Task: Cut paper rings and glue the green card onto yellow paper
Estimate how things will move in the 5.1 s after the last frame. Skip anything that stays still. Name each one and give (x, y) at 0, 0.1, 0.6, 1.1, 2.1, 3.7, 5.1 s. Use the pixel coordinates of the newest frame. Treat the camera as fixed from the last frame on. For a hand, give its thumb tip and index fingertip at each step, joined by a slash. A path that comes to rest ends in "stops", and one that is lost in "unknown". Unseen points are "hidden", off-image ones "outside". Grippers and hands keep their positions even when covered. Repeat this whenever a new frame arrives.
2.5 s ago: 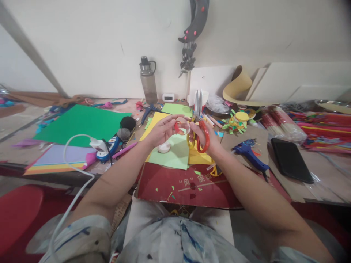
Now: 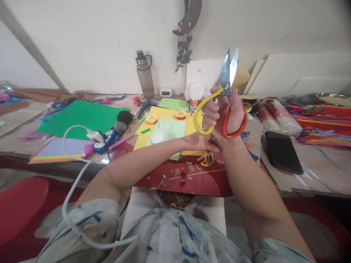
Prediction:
scissors with red and yellow handles: (224, 99) (226, 98) (232, 94) (222, 99) (215, 102) (189, 116) (183, 122)
red and white paper ring: (180, 116) (180, 116) (180, 116) (180, 116) (181, 106) (165, 111) (161, 110)
left hand: (221, 154)/(217, 149) (220, 149)/(213, 148) (172, 191)/(189, 191) (191, 136)/(192, 137) (186, 111)/(183, 105) (170, 103)/(165, 106) (167, 101)/(162, 104)
right hand: (239, 86)/(212, 91) (242, 87)/(212, 91) (245, 82)/(216, 91) (230, 88)/(210, 93) (212, 92)/(203, 97) (178, 117)/(183, 110) (182, 124)/(181, 118)

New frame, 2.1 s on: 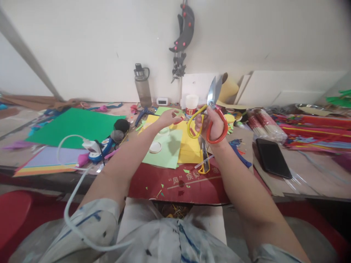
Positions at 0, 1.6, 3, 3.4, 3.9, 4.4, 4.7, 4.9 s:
scissors with red and yellow handles: (210, 113) (187, 126) (181, 130) stops
red and white paper ring: (178, 115) (164, 121) (159, 120) stops
left hand: (183, 120)/(180, 114) (168, 114)/(164, 116) (165, 111)/(161, 114) (162, 109)/(158, 114) (166, 111)/(161, 116) (165, 109)/(159, 113) (167, 112)/(161, 116) (168, 113)/(161, 116)
right hand: (207, 104)/(199, 108) (176, 127)/(180, 120) (179, 133)/(178, 127) stops

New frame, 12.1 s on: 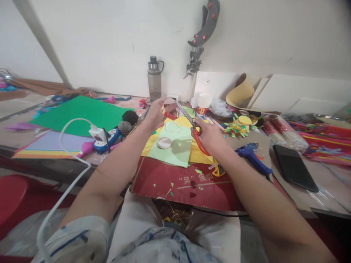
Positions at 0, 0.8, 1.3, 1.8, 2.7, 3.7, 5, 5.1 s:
left hand: (180, 99)/(173, 106) (186, 110)/(177, 113) (183, 104)/(175, 110) (184, 112)/(176, 115) (182, 111)/(174, 114) (181, 108)/(176, 111) (180, 104)/(174, 109) (183, 107)/(176, 112)

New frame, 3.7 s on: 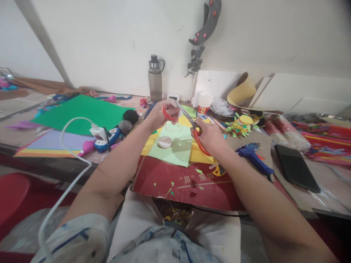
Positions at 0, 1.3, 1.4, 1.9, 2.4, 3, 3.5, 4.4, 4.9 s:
left hand: (181, 107)/(177, 110) (181, 103)/(175, 108) (184, 106)/(176, 111) (181, 106)/(177, 111) (183, 106)/(178, 111) (179, 99)/(173, 106) (182, 106)/(175, 111) stops

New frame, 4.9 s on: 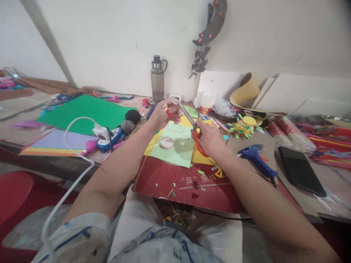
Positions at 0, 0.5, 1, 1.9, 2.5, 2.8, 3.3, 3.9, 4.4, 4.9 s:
scissors with red and yellow handles: (196, 129) (196, 129) (196, 129) (197, 129) (196, 129) (196, 129) (196, 129) (196, 130) (196, 130) (198, 135)
right hand: (194, 131)/(194, 127) (197, 131)/(196, 126) (197, 131)/(196, 127) (196, 130)/(196, 127) (195, 131)/(195, 129) (195, 131)/(195, 127) (196, 131)/(196, 128) (197, 131)/(196, 129) (198, 132)/(196, 129) (192, 134)/(195, 137)

